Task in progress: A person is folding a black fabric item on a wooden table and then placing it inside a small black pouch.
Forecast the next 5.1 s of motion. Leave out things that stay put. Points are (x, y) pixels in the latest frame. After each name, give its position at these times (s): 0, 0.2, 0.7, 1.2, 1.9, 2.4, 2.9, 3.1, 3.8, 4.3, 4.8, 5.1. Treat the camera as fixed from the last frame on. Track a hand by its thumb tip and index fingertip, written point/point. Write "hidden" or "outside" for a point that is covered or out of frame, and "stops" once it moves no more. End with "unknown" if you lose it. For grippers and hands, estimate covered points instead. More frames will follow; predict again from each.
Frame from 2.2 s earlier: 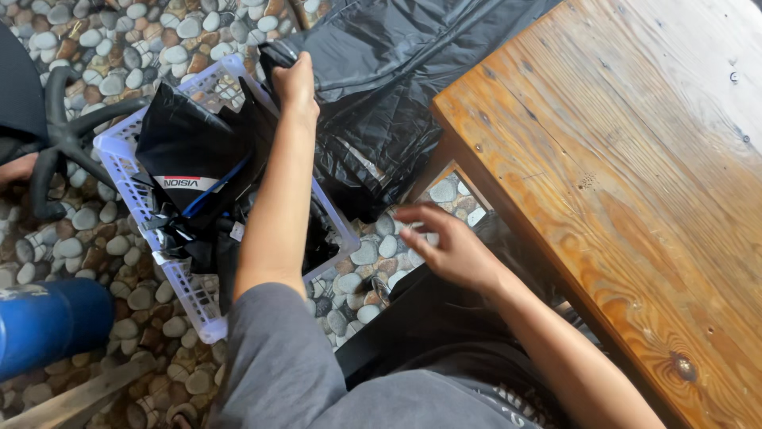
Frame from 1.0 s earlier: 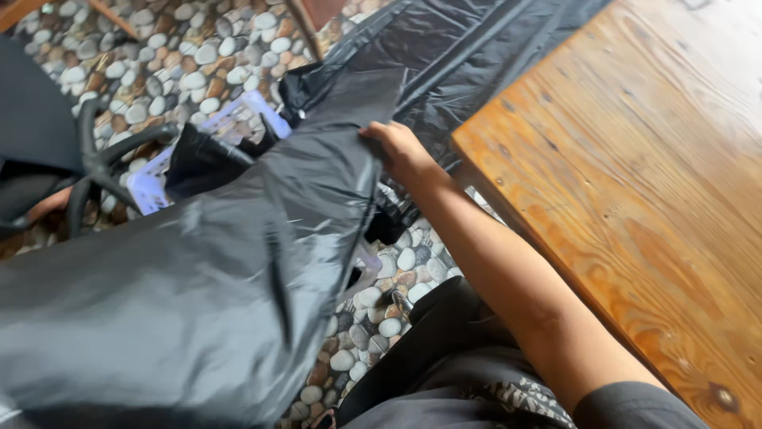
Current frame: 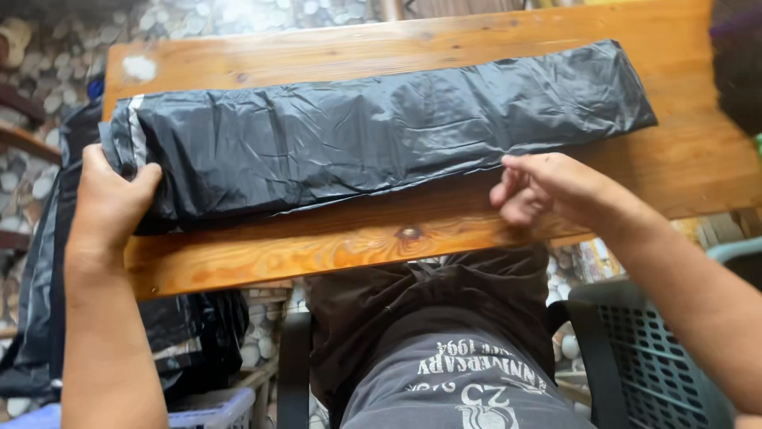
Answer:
black folded rain pants with reflective stripe: (381, 133) (415, 130) (426, 111) (480, 104) (509, 104) (506, 106) (480, 106) (482, 106) (488, 106) (485, 107) (496, 115) (505, 127)
feather duster with green handle: (739, 66) (739, 66) (739, 66) outside (468, 87) (537, 112) outside outside outside stops
left hand: (154, 173)/(124, 159) (227, 136)/(171, 84) (300, 128)/(268, 94) (309, 96)/(273, 57) (296, 88)/(275, 60) (299, 91)/(277, 61) (297, 93)/(277, 62) (297, 92)/(274, 55) (414, 107)/(397, 59) (328, 77)/(291, 47) (292, 78)/(237, 83) (292, 75)/(282, 82)
right hand: (503, 166)/(498, 205) (539, 125)/(558, 80) (618, 114)/(640, 89) outside (506, 205)/(512, 165) (549, 234)/(525, 183) outside outside (541, 103)/(548, 71) (669, 101)/(690, 79) (685, 114)/(695, 117) (710, 120)/(722, 102)

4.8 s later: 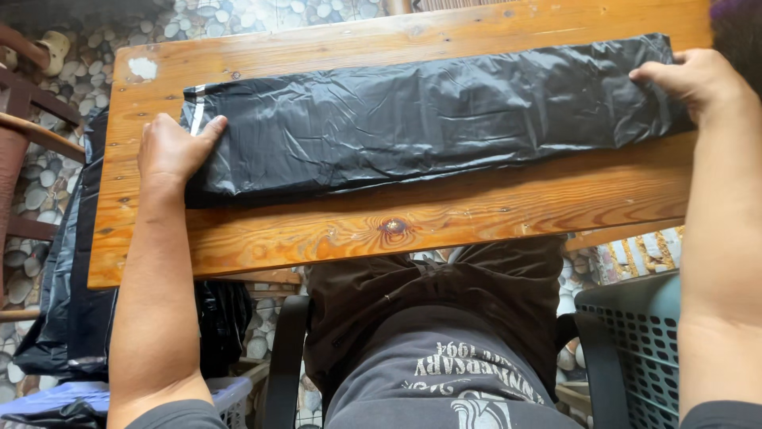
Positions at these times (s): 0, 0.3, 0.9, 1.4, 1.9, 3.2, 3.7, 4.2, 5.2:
black folded rain pants with reflective stripe: (435, 119) (443, 130) (441, 136) (406, 35) (442, 113) (458, 98) (467, 99) (449, 99) (446, 111)
feather duster with green handle: (741, 33) (741, 33) (741, 33) (741, 33) (741, 33) (758, 48) (310, 153) (651, 54) (691, 50)
left hand: (227, 126)/(177, 141) (217, 126)/(211, 134) (203, 137)/(199, 130) (135, 55)/(98, 52) (167, 148)/(202, 132) (268, 119)/(241, 91) (245, 116)/(234, 84) (259, 121)/(244, 94) (259, 123)/(214, 104)
right hand: (627, 79)/(639, 79) (652, 81)/(661, 59) (660, 104)/(667, 91) outside/(713, 30) (725, 41)/(701, 36) (739, 131)/outside (423, 234)/(392, 191) (679, 139)/(672, 105) (640, 76)/(664, 56)

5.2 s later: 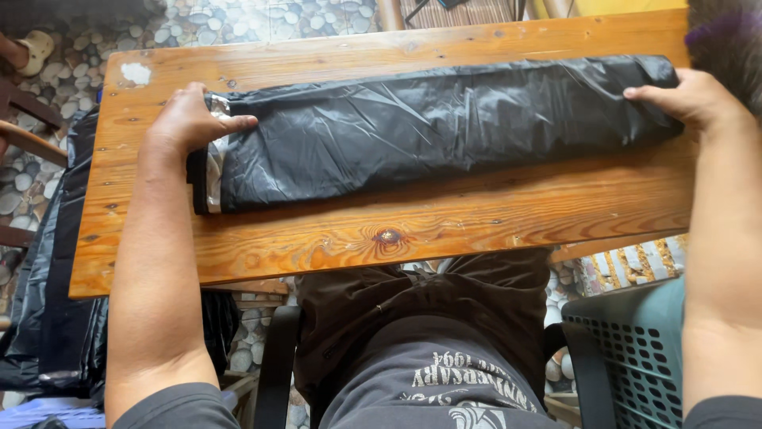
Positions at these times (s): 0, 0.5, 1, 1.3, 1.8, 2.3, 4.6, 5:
black folded rain pants with reflective stripe: (441, 125) (446, 154) (420, 48) (442, 125) (444, 130) (443, 120) (434, 127) (437, 134)
left hand: (256, 131)/(210, 111) (233, 147)/(219, 124) (185, 78)/(164, 52) (232, 184)/(237, 181) (297, 213)/(306, 148) (299, 164)/(318, 137) (318, 100)/(283, 91) (320, 217)/(316, 168)
right hand: (624, 98)/(646, 80) (659, 105)/(661, 91) (724, 32)/(685, 55) (656, 108)/(664, 99) (588, 176)/(566, 113) (537, 173)/(520, 124) (598, 94)/(634, 62) (557, 191)/(545, 140)

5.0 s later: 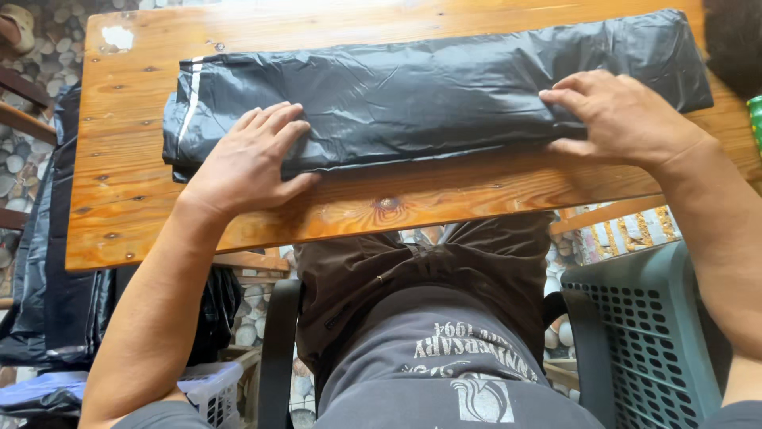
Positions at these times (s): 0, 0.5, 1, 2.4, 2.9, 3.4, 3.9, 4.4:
black folded rain pants with reflective stripe: (435, 98) (423, 91) (429, 90) (436, 81) (433, 71) (431, 62) (426, 67) (438, 59)
feather duster with green handle: (736, 50) (736, 50) (738, 40) (746, 46) (743, 51) (504, 179) (716, 137) (396, 204)
left hand: (315, 185)/(309, 134) (272, 125)/(252, 88) (338, 188)/(338, 123) (390, 109)/(403, 96) unknown
right hand: (559, 154)/(547, 101) (604, 83)/(613, 50) (705, 103)/(760, 72) (729, 105)/(730, 101) (699, 119)/(717, 102) (633, 293)/(623, 259) (716, 257)/(736, 243) (520, 304)/(498, 262)

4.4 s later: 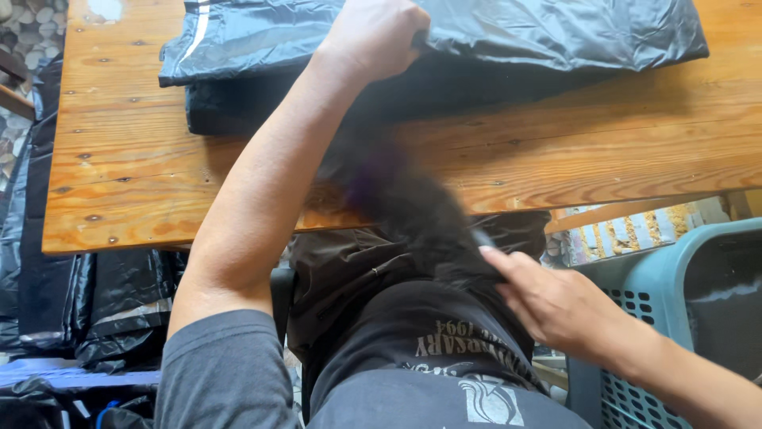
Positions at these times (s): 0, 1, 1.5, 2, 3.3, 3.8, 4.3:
black folded rain pants with reflective stripe: (441, 54) (445, 52) (434, 57) (437, 64) (435, 40) (440, 78) (441, 79)
feather duster with green handle: (399, 197) (306, 110) (713, 39) (722, 27) stops
left hand: (423, 57)/(414, 50) (234, 42)/(195, 23) (244, 53)/(183, 27) (229, 47)/(170, 43) (172, 16)/outside (138, 113)/(185, 81) (381, 95)/(368, 45)
right hand: (513, 304)/(494, 261) (416, 196)/(395, 151) (716, 112)/(740, 82) unknown

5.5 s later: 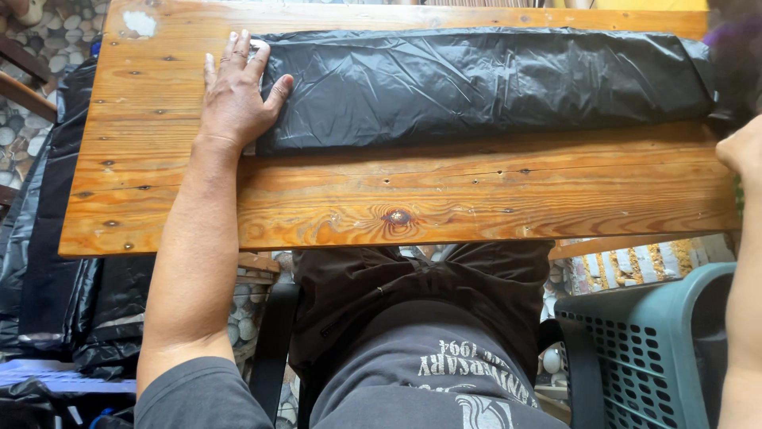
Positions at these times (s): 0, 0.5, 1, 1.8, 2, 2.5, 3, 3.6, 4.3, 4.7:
black folded rain pants with reflective stripe: (479, 86) (503, 91) (478, 92) (473, 91) (472, 88) (473, 92) (467, 85) stops
feather duster with green handle: (737, 69) (464, 95) (656, 77) (739, 78) (738, 67) stops
left hand: (291, 86)/(269, 54) (290, 85)/(270, 57) (291, 89)/(271, 60) (285, 91)/(268, 63) (284, 90)/(267, 64) (284, 89)/(266, 61) (349, 80)/(327, 46) (375, 66)/(348, 38) (412, 74)/(384, 40) (345, 75)/(324, 43)
right hand: (722, 152)/(742, 140) (499, 193)/(492, 145) (661, 154)/(660, 130) (728, 119)/(740, 93) (695, 67)/(718, 30) (637, 84)/(648, 64) (497, 75)/(505, 46) (608, 65)/(626, 49) (484, 77)/(494, 44) (481, 83)/(489, 58)

